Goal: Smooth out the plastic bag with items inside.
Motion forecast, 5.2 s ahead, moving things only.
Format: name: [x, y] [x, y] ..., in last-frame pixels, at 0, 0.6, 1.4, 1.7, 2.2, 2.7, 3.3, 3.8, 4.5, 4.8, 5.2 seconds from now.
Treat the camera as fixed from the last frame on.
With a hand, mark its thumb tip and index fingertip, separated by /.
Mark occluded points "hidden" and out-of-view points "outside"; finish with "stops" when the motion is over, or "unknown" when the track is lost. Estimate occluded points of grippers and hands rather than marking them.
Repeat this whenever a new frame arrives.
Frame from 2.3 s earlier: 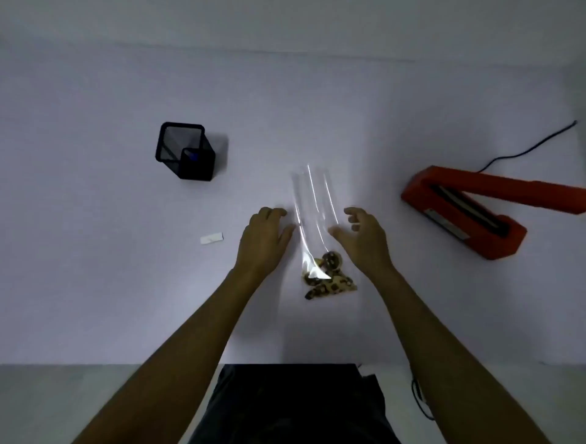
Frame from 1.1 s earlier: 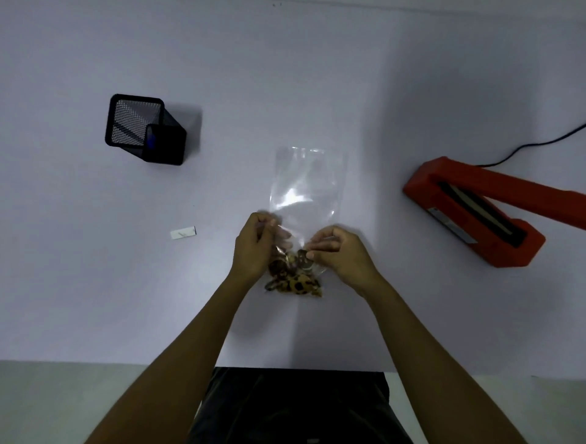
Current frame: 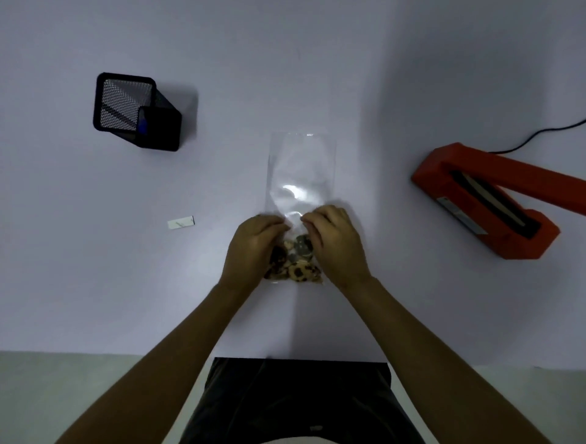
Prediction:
clear plastic bag of buttons: [299, 210] [298, 213] [297, 212] [297, 212] [300, 214] [295, 213] [293, 214] [296, 211] [290, 219] [294, 213] [296, 211]
left hand: [285, 233]/[285, 224] [287, 229]/[280, 212] [284, 235]/[277, 209] [283, 233]/[276, 209] [302, 224]/[302, 184] [275, 231]/[267, 161] [276, 230]/[266, 161] [290, 186]/[293, 155] [280, 170]/[272, 138] stops
right hand: [311, 223]/[308, 218] [303, 227]/[309, 222] [309, 232]/[339, 226] [319, 233]/[350, 228] [319, 230]/[347, 228] [315, 207]/[325, 196] [314, 217]/[319, 171] [313, 214]/[321, 169] [285, 166]/[295, 139] [312, 164]/[320, 135] [309, 166]/[313, 139]

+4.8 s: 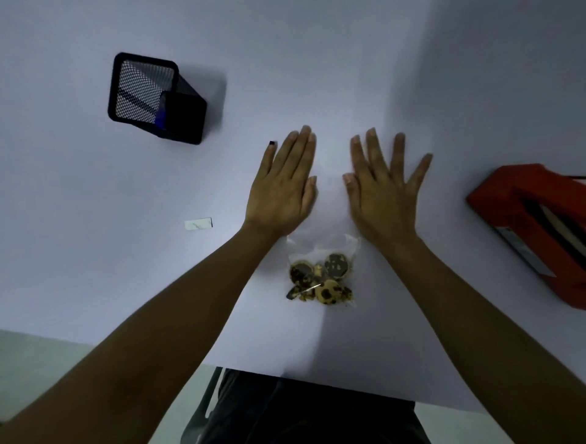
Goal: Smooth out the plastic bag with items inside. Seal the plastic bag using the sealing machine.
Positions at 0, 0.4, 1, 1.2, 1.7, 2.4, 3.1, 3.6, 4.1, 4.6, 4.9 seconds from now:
clear plastic bag of buttons: [323, 227] [325, 225] [325, 223] [319, 223] [321, 224] [322, 225] [327, 229] [344, 232] [443, 313] [505, 321] [507, 311]
left hand: [311, 176]/[308, 136] [311, 174]/[307, 134] [313, 175]/[309, 136] [309, 175]/[305, 135] [314, 187]/[313, 146] [302, 257]/[302, 192] [314, 194]/[303, 186] [323, 203]/[328, 211] [447, 274]/[449, 281] [530, 272]/[520, 281] [530, 260]/[518, 274]
right hand: [350, 173]/[363, 139] [346, 175]/[353, 142] [347, 164]/[369, 130] [327, 200]/[345, 164] [343, 224]/[360, 177] [338, 243]/[365, 175] [347, 251]/[369, 175] [383, 216]/[377, 205] [504, 325]/[489, 319] [577, 322]/[562, 320] outside/[562, 307]

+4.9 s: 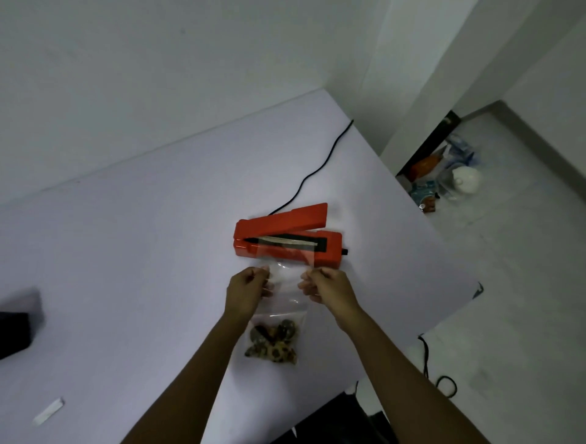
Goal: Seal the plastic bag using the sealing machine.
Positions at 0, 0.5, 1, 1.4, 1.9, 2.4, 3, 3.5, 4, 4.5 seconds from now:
left hand: [265, 267]/[271, 277] [271, 264]/[274, 274] [271, 263]/[273, 274] [271, 262]/[273, 273] [271, 262]/[273, 272] [275, 276]/[270, 280] [265, 330]/[251, 297] [251, 344]/[243, 322] stops
right hand: [310, 271]/[302, 278] [310, 270]/[302, 276] [344, 197]/[344, 214] [325, 208]/[330, 211] [336, 225]/[338, 229] [333, 234]/[349, 229] [335, 233]/[352, 224] [335, 233]/[355, 228] stops

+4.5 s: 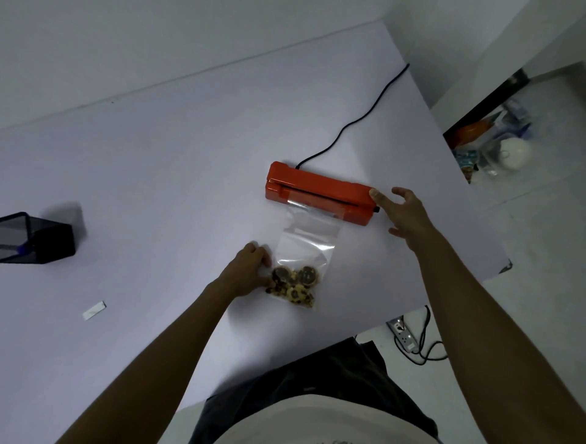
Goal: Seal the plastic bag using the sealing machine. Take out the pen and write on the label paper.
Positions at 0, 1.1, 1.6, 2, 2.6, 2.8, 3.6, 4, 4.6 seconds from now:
clear plastic bag of buttons: [304, 252] [304, 249] [305, 242] [299, 236] [279, 241] [252, 248] [208, 252] [206, 259] [158, 310]
red heat sealer: [320, 193] [324, 186] [312, 184] [315, 187] [315, 192] stops
left hand: [272, 283]/[267, 264] [287, 178]/[283, 160] [277, 179]/[275, 159] [277, 179]/[275, 154] [247, 230]/[262, 214] [234, 240]/[245, 235] [179, 256]/[171, 227] [175, 273]/[169, 245] [1, 322]/outside
right hand: [372, 188]/[392, 188] [333, 220]/[331, 221] [337, 214]/[332, 214] [324, 208]/[318, 207] [308, 223]/[302, 221] [280, 227]/[275, 224] [228, 282]/[240, 250] [226, 281]/[239, 255] [134, 271]/[131, 254]

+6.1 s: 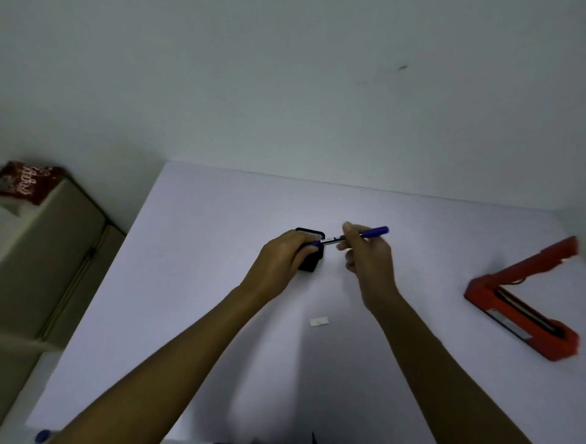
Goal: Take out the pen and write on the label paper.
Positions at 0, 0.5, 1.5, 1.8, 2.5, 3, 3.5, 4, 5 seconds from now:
blue marker pen: [346, 238] [324, 250] [370, 275] [394, 288] [335, 342] [344, 358] [340, 359] [334, 347] [306, 328]
small blue pen cap: [309, 244] [299, 268] [262, 287] [258, 288] [333, 296] stops
left hand: [311, 245]/[316, 240] [292, 260]/[296, 286] [266, 293]/[266, 299] [265, 291]/[262, 302] [286, 319]/[282, 319] [329, 329]/[321, 320] [324, 333]/[321, 321] [317, 339]/[323, 330] [302, 326]/[298, 330]
right hand: [350, 224]/[344, 231] [320, 234]/[312, 254] [360, 263]/[350, 273] [365, 276]/[370, 281] [333, 338]/[325, 326] [349, 356]/[338, 348] [345, 360]/[336, 345] [341, 337]/[338, 335] [318, 322]/[310, 320]

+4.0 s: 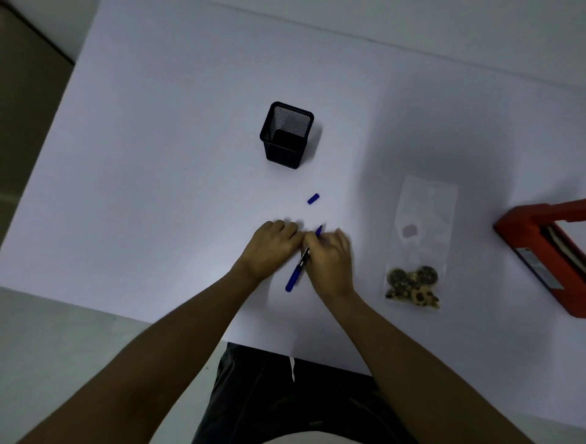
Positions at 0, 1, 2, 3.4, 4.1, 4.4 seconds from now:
blue marker pen: [304, 259] [275, 235] [290, 227] [286, 201] stops
left hand: [286, 248]/[293, 240] [267, 233]/[265, 235] [273, 243]/[269, 231] [276, 247]/[269, 232] stops
right hand: [313, 250]/[309, 248] [289, 230]/[279, 227] [265, 206]/[277, 217] [269, 203]/[272, 218] stops

